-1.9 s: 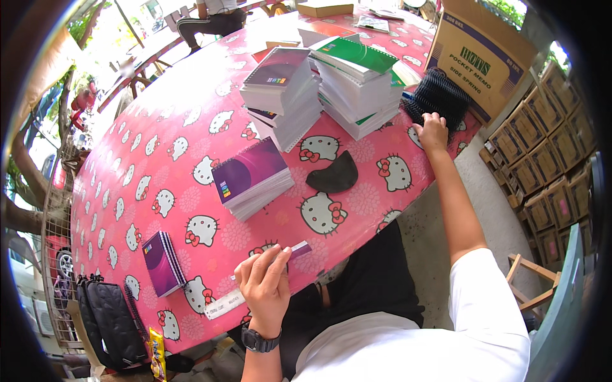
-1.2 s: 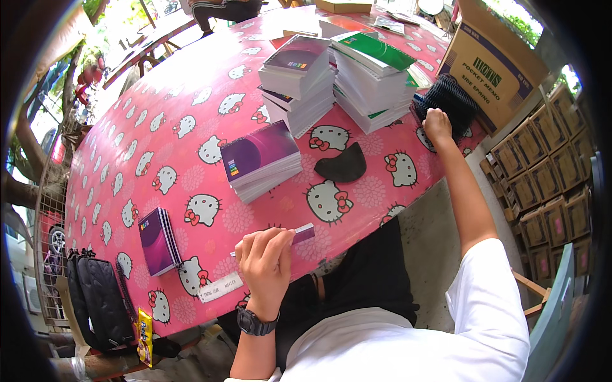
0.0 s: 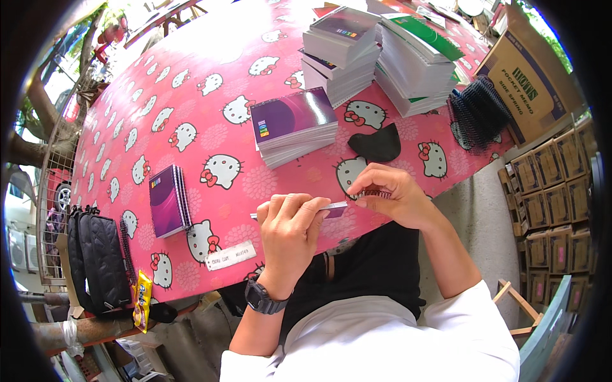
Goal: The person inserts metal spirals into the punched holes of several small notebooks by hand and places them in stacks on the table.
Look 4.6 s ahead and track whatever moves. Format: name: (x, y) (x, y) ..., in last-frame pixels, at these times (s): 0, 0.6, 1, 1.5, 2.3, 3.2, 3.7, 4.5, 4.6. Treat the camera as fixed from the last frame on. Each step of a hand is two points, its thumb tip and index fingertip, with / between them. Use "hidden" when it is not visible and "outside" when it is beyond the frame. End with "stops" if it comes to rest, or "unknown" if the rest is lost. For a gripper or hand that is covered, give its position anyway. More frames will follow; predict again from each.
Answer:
purple pocket notebook: (308, 210) (307, 212) (303, 218) (302, 224) (305, 231) (295, 224) (316, 214) (313, 227) (305, 228)
black spiral coil: (371, 194) (362, 201) (352, 213) (362, 222) (358, 233) (350, 224) (338, 210) (332, 204) (322, 209)
black grip pad: (377, 144) (377, 144) (377, 144) (369, 143) (342, 204) (311, 218) (310, 195) (327, 173) (327, 173)
left hand: (324, 211)/(323, 201) (321, 211)/(324, 200) (340, 216)/(334, 200) (346, 221)/(333, 209) (320, 234)/(308, 223) (312, 223)/(280, 211) (319, 218)/(290, 205) (315, 218)/(300, 210) (309, 221)/(296, 215)
right hand: (361, 203)/(352, 193) (358, 205)/(349, 199) (350, 208)/(338, 180) (357, 156)/(373, 129) (349, 227)/(341, 208) (339, 221)/(317, 208) (328, 199)/(316, 188) (303, 218)/(307, 198) (300, 222)/(306, 203)

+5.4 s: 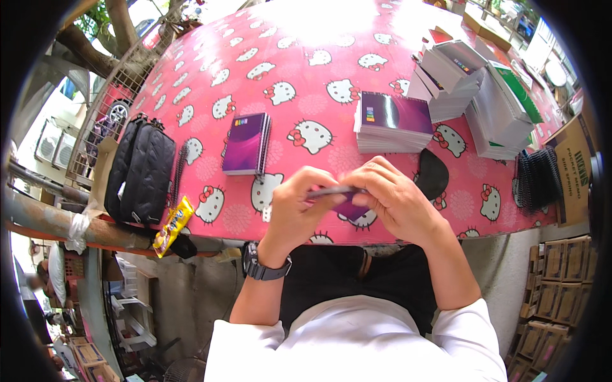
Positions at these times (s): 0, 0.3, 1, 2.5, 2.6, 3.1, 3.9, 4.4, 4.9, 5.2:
purple pocket notebook: (344, 202) (227, 143) (241, 142) stops
black spiral coil: (342, 190) (238, 132) (259, 142) stops
black grip pad: (431, 175) (427, 177) (454, 163) stops
left hand: (333, 186)/(323, 177) (228, 161)/(212, 152) (225, 165)/(218, 150) (298, 128)/(282, 102) (320, 153)/(310, 129) (316, 176)/(312, 165) (314, 182)/(312, 172) (395, 139)/(402, 114) (394, 137)/(403, 117) (398, 131)/(403, 116)
right hand: (354, 205)/(352, 168) (414, 192)/(419, 167) (446, 160)/(453, 151) (354, 274)/(356, 268) (357, 271)/(359, 259) (366, 256)/(367, 249) (358, 241)/(357, 231) (379, 268)/(374, 253) (432, 227)/(422, 209) (441, 174)/(434, 165)

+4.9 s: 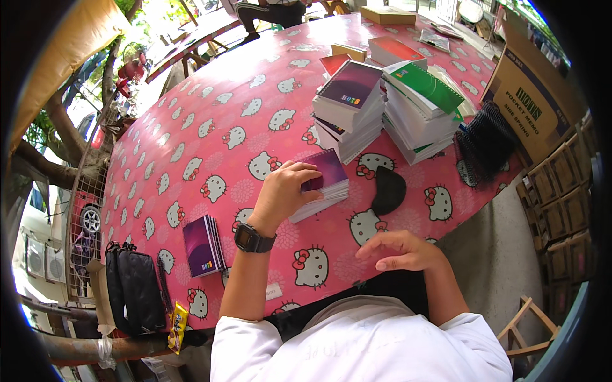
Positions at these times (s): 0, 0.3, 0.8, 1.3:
purple pocket notebook: (317, 173) (316, 175) (321, 201) (323, 240)
left hand: (318, 196)/(319, 174) (318, 191)/(318, 174) (310, 230)/(316, 210) (316, 243)/(294, 218)
right hand: (375, 267)/(363, 254) (369, 215)/(362, 207) (345, 198)/(336, 193) (334, 240)/(336, 226)

